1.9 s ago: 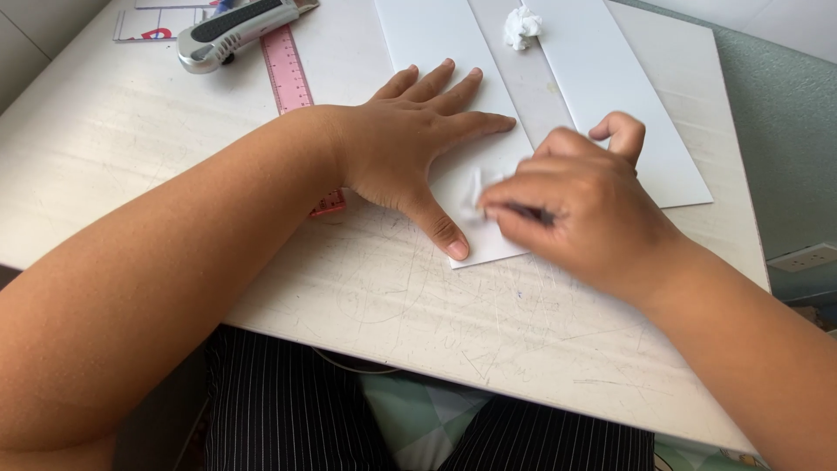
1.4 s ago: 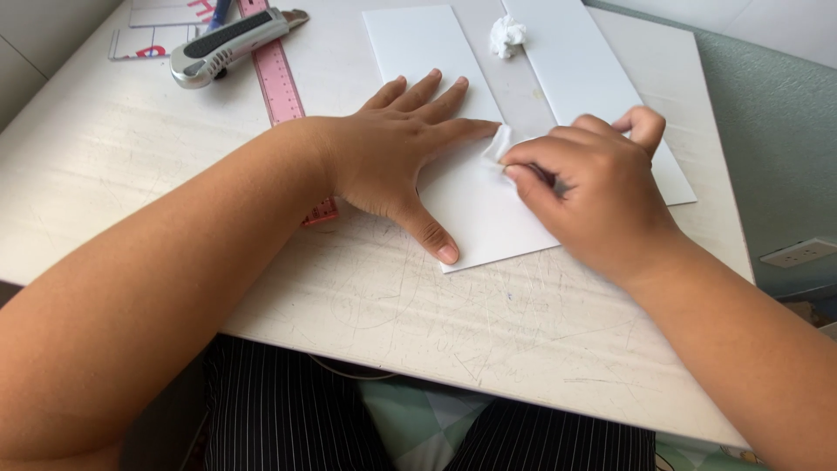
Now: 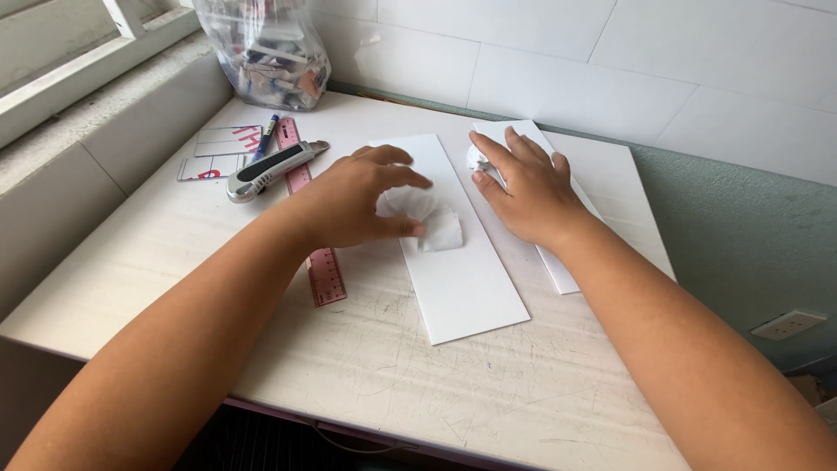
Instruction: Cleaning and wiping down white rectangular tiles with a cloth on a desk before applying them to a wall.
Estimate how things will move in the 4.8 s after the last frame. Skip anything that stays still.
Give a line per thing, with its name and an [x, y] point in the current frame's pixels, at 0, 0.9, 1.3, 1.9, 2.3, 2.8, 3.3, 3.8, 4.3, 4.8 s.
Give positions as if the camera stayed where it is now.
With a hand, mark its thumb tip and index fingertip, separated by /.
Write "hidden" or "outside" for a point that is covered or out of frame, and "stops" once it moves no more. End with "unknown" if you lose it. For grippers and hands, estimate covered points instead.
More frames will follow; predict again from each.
white wiping cloth: [418, 217] [288, 172] [301, 175] stops
small crumpled tissue wad: [477, 158] [482, 175] [477, 193] [481, 268] [484, 306] [422, 184] [447, 256] [461, 301] [407, 176] [410, 165]
left hand: [423, 231]/[423, 188] [422, 210]/[398, 143] [431, 293]/[384, 203] [434, 298]/[384, 211] [433, 296]/[384, 218] [435, 295]/[384, 232] [436, 291]/[385, 232] [435, 290]/[388, 232] [433, 294]/[393, 200] [438, 301]/[392, 161]
right hand: [481, 172]/[473, 141] [486, 178]/[480, 167] [478, 196]/[477, 180] [489, 266]/[483, 266] [492, 302]/[491, 307] [428, 186]/[427, 181] [450, 254]/[453, 255] [468, 301]/[473, 300] [416, 179]/[417, 174] [410, 173]/[408, 171]

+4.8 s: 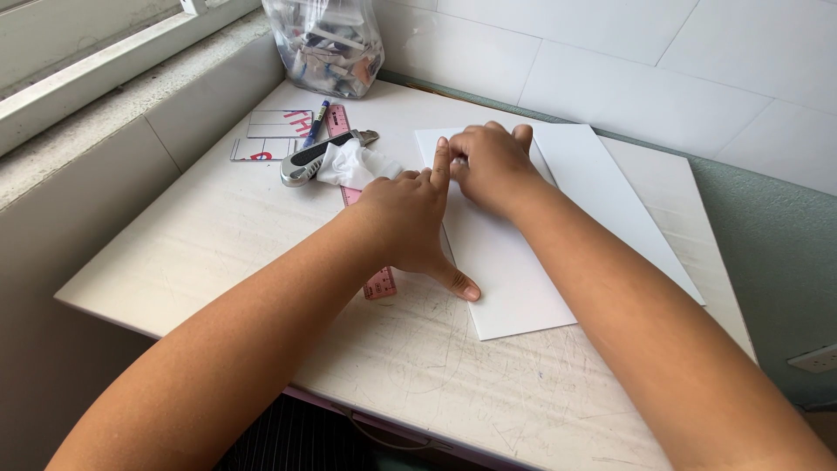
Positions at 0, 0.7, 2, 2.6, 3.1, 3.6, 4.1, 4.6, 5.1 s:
small crumpled tissue wad: [456, 161] [497, 275] [467, 201] [501, 286] [463, 197] [466, 220] [504, 309] [473, 156] [516, 272]
left hand: [481, 303]/[441, 157] [478, 305]/[440, 155] [485, 304]/[436, 167] [483, 310]/[437, 172] [456, 286]/[419, 159] [466, 292]/[426, 167] [480, 289]/[431, 172] [478, 290]/[435, 182] [481, 289]/[433, 184]
right hand: [452, 170]/[450, 167] [477, 288]/[477, 276] [448, 210]/[452, 205] [491, 296]/[482, 289] [472, 197]/[470, 191] [452, 227]/[454, 222] [509, 308]/[501, 312] [479, 153]/[478, 152] [519, 274]/[518, 274]

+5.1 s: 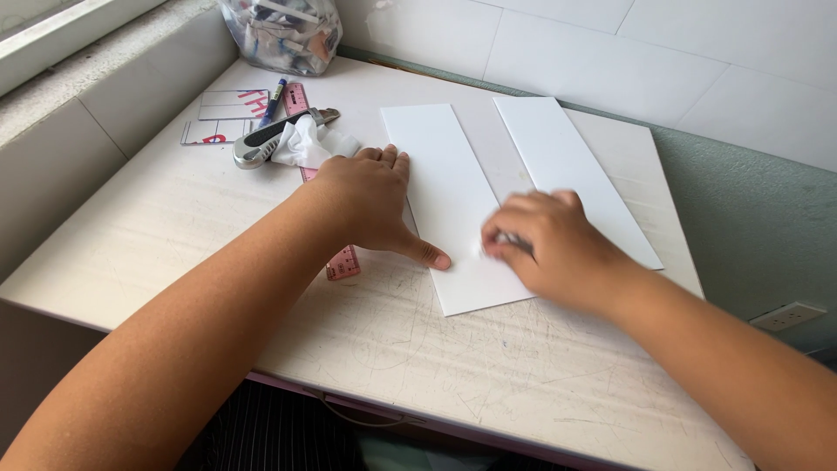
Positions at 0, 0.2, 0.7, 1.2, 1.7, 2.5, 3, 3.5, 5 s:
white wiping cloth: [309, 143] [309, 143] [309, 143] [309, 143] [334, 148] [513, 165] [574, 160] [520, 264] [536, 277]
small crumpled tissue wad: [487, 247] [508, 297] [447, 141] [523, 265] [513, 166] stops
left hand: [451, 266]/[401, 163] [450, 267]/[401, 161] [449, 267]/[403, 164] [450, 263]/[404, 162] [323, 146]/[310, 125] [478, 124]/[477, 134] [487, 161]/[487, 152] [462, 300]/[502, 239] [466, 298]/[501, 239]
right hand: [489, 249]/[488, 250] [511, 299]/[513, 300] [452, 139]/[450, 140] [527, 269]/[526, 271] [517, 149]/[528, 135] [504, 157]/[502, 104] [552, 135]/[567, 128] [528, 274]/[496, 249] [518, 286]/[510, 284]

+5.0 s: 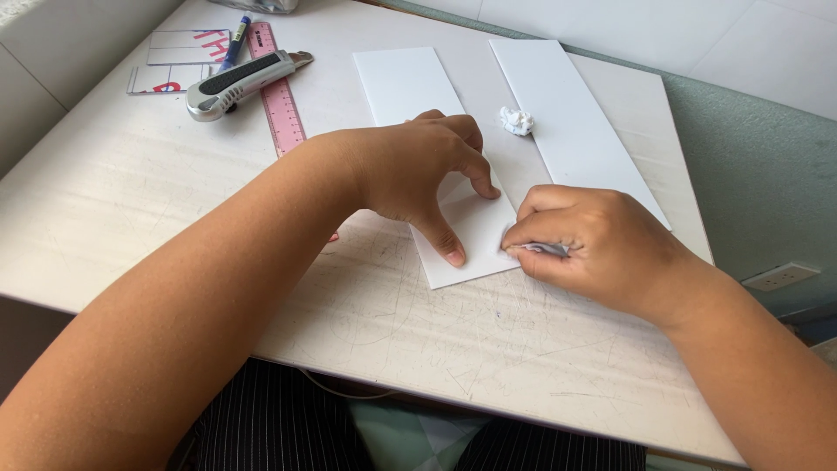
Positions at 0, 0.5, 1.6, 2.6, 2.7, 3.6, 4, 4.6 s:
white wiping cloth: [534, 245] [531, 209] [522, 242] [468, 217] [470, 220] [468, 222] [504, 260] [615, 159]
left hand: [456, 267]/[495, 202] [456, 264]/[496, 202] [447, 273]/[496, 197] [447, 273]/[494, 200] [447, 272]/[493, 201] [448, 272]/[493, 202] [444, 271]/[496, 197] [410, 109]/[428, 91]
right hand: [513, 254]/[504, 252] [511, 212]/[502, 212] [503, 243]/[491, 247] [478, 231]/[473, 234] [477, 228]/[475, 237] [478, 229]/[475, 241] [481, 259]/[482, 269] [575, 153]/[622, 107]

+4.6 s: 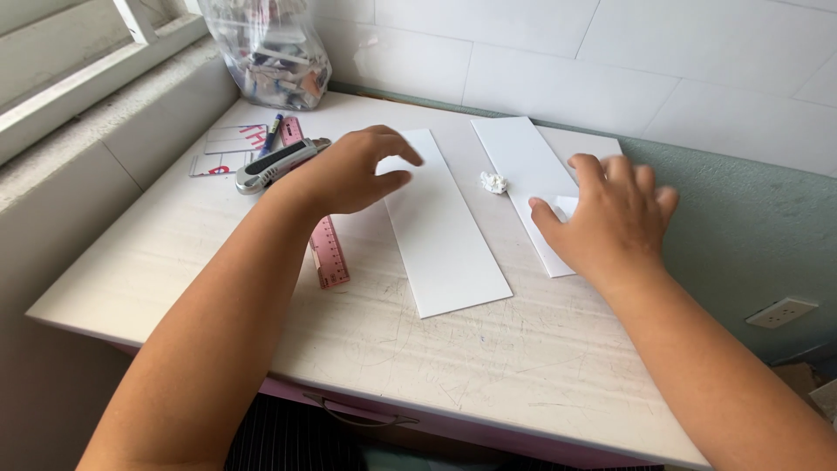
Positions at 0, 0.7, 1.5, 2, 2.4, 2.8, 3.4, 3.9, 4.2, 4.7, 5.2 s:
white wiping cloth: [568, 208] [580, 221] stops
small crumpled tissue wad: [493, 183] [469, 177] [481, 291] [433, 165] [429, 176] [463, 278] [430, 174] [441, 265] [476, 323] [470, 296] [432, 117]
left hand: [407, 177]/[420, 163] [417, 264]/[386, 168] [420, 261]/[386, 167] [422, 261]/[388, 168] [424, 263]/[390, 167] [422, 263]/[389, 167] [427, 266]/[396, 169] [428, 261]/[399, 169] [416, 262]/[398, 163] [425, 264]/[395, 169] [394, 186]/[390, 167]
right hand: [542, 204]/[577, 167] [480, 182]/[475, 178] [492, 299]/[492, 298] [438, 167]/[434, 163] [434, 179]/[431, 179] [476, 283]/[473, 283] [438, 177]/[434, 173] [453, 267]/[447, 266] [486, 327]/[477, 322] [479, 299]/[474, 298] [442, 114]/[434, 107]

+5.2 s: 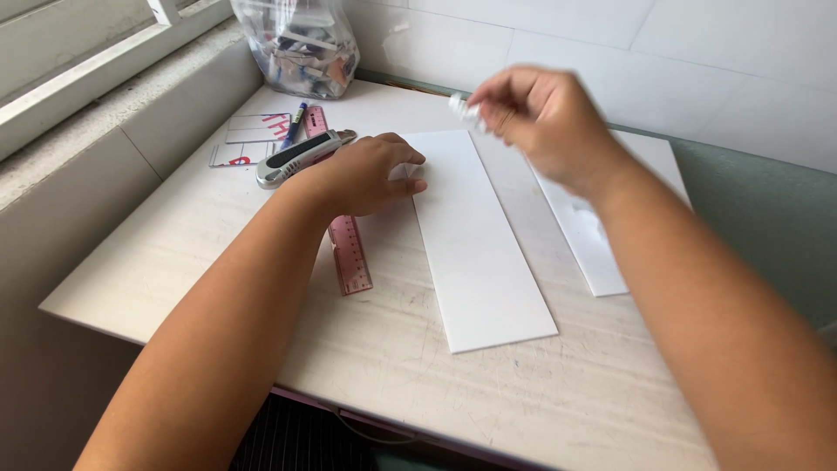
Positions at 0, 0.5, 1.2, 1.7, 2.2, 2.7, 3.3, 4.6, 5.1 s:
white rectangular tile: [467, 229] [467, 229] [467, 229] [465, 223] [448, 186] [453, 185] [454, 183] [505, 66] [503, 50]
small crumpled tissue wad: [468, 113] [432, 189] [445, 230] [500, 157] [494, 117] [502, 116] [498, 116] [558, 87] [557, 73]
left hand: [420, 185]/[416, 164] [413, 181]/[409, 158] [410, 183]/[406, 150] [426, 153]/[410, 136] [417, 144]/[395, 105] [424, 141]/[395, 96] [421, 137]/[395, 93] [346, 70]/[370, 61] [309, 64]/[360, 81]
right hand: [479, 109]/[470, 101] [439, 191]/[432, 187] [457, 224]/[444, 227] [502, 142]/[496, 145] [506, 97]/[509, 102] [514, 99]/[512, 99] [508, 103]/[508, 101] [572, 81]/[584, 81] [559, 76]/[575, 70]

